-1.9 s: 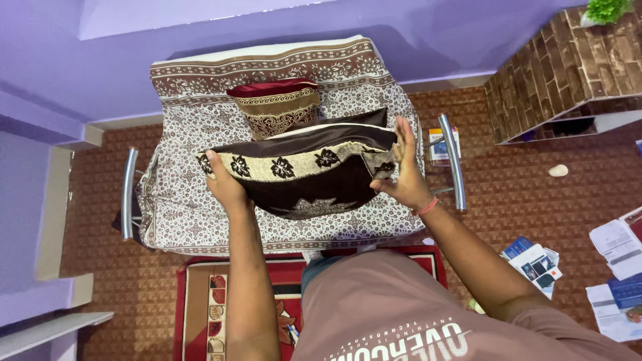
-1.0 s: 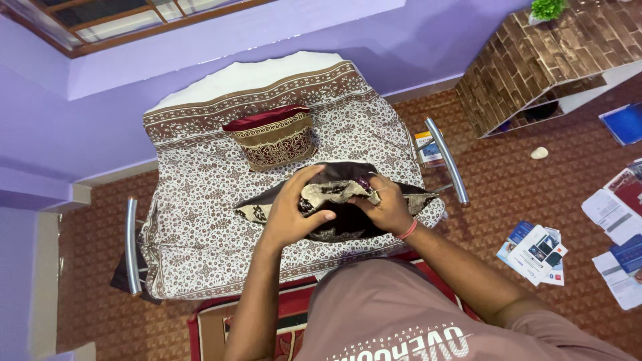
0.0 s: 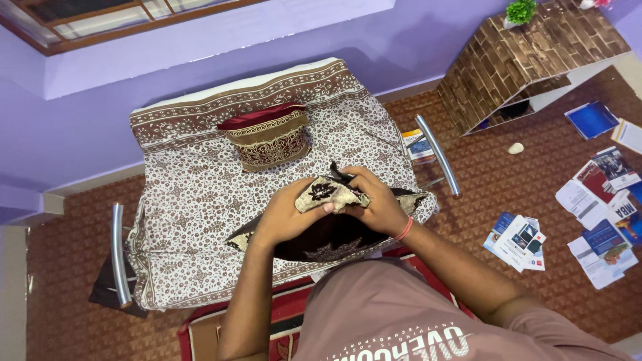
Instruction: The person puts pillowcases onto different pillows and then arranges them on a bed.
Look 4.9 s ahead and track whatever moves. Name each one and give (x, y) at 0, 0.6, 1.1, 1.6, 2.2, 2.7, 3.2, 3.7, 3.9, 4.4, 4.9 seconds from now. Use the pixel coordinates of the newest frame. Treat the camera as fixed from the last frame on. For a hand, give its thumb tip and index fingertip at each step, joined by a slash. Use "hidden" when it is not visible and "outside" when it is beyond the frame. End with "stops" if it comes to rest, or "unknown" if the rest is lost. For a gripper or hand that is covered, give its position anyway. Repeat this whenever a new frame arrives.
dark brown pillow with leaf design and cream border: (329, 223) (305, 199) (314, 205) (319, 198) (332, 200) (348, 148) (335, 121) (356, 107) stops
left hand: (333, 208)/(325, 186) (228, 205)/(211, 199) (220, 203)/(238, 191) (262, 201)/(248, 189) (285, 205)/(280, 200) (316, 162)/(303, 166) (335, 142)/(325, 132) (338, 178)/(331, 173) (350, 206)/(344, 203) (343, 179)/(335, 176) (331, 130)/(316, 135)
right hand: (338, 209)/(348, 191) (363, 163)/(368, 152) (387, 163)/(388, 182) (401, 148)/(389, 144) (371, 187)/(374, 175) (378, 132)/(378, 121) (359, 107)/(357, 99) (372, 133)/(377, 117) (378, 166)/(383, 153) (377, 119)/(385, 93) (369, 94)/(374, 85)

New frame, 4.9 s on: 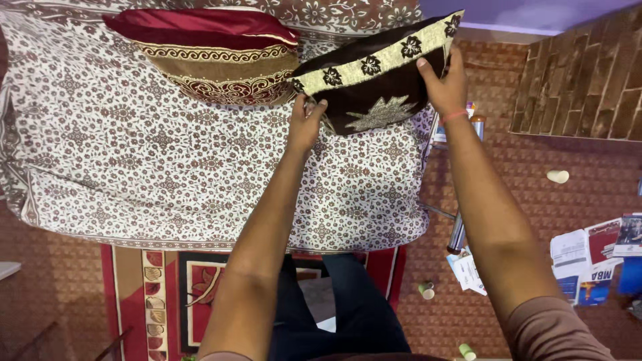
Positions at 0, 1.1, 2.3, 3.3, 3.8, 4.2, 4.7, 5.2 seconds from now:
dark brown pillow with leaf design and cream border: (377, 78) (383, 65) (366, 67) (361, 97) (367, 112) (365, 78) (351, 77) (352, 68)
left hand: (325, 102)/(303, 92) (355, 88)/(336, 70) (311, 75)/(280, 65) (328, 105)/(332, 87) (332, 170)/(325, 155) (342, 148)/(325, 135) (295, 219)/(288, 209) (288, 234)/(278, 225)
right hand: (420, 63)/(439, 44) (365, 107)/(402, 49) (428, 59)/(439, 45) (384, 176)/(404, 162) (424, 153)/(432, 119) (389, 90)/(377, 61) (367, 82)/(360, 59) (357, 87)/(373, 70)

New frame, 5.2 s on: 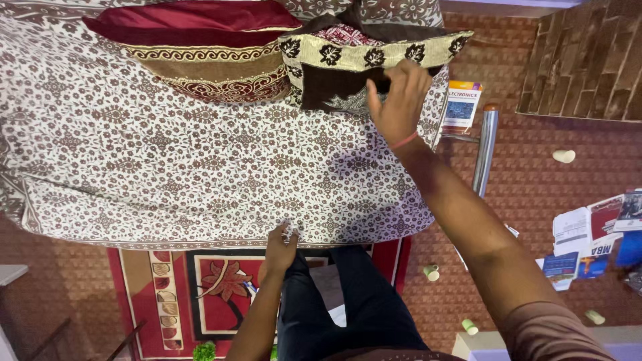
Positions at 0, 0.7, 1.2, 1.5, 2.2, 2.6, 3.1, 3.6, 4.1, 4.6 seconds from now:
left hand: (296, 232)/(285, 223) (296, 237)/(289, 219) (266, 340)/(271, 329) (286, 350)/(285, 342) outside outside/(345, 351) outside/(357, 351) (478, 354)/(476, 345) outside outside
right hand: (367, 83)/(385, 65) (315, 240)/(325, 209) (283, 356)/(285, 336) outside/(320, 360) outside outside outside outside outside outside

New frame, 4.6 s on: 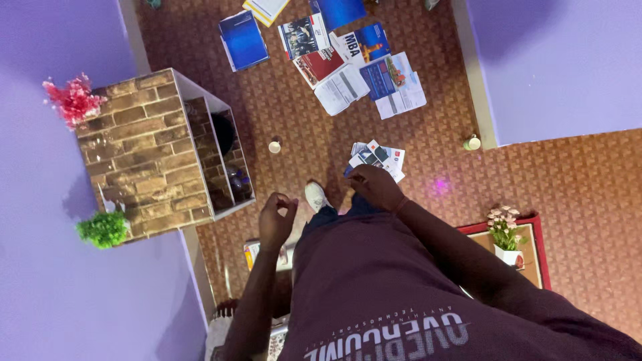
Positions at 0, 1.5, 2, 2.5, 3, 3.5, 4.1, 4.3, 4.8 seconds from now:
navy and white checkered pillow: hidden hidden hidden (342, 15) outside outside outside (440, 23) (435, 146)

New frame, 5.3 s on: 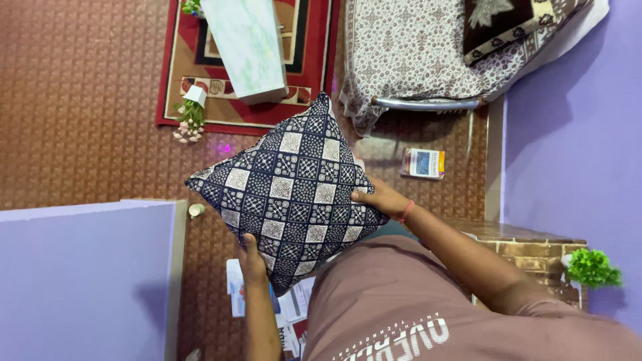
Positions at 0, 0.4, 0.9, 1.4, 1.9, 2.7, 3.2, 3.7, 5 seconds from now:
navy and white checkered pillow: (293, 193) (320, 103) (327, 34) outside outside outside outside outside outside
left hand: (249, 233)/(243, 216) (278, 99)/(277, 106) outside outside outside outside outside outside outside
right hand: (351, 197)/(346, 180) (383, 93)/(383, 85) (380, 10)/(378, 21) outside outside outside/(400, 3) outside outside outside

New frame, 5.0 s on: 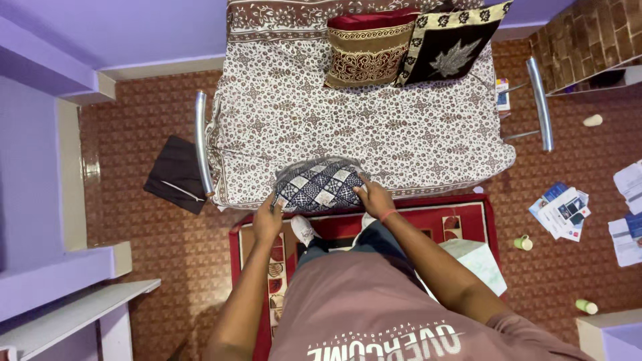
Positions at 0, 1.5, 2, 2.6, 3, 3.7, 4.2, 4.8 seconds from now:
navy and white checkered pillow: (320, 187) (320, 157) stops
dark brown pillowcase with white zipper: (177, 174) (177, 174) (177, 174) hidden hidden (112, 223) (149, 227) (161, 260)
left hand: (280, 204)/(273, 193) (184, 250)/(181, 245) (152, 251)/(152, 248) (176, 218)/(173, 215) (181, 218)/(178, 217) (113, 236)/(112, 233) (122, 245)/(122, 245) (126, 257)/(135, 255)
right hand: (355, 189)/(359, 174) (249, 218)/(248, 209) (186, 224)/(187, 217) (203, 226)/(204, 217) unknown

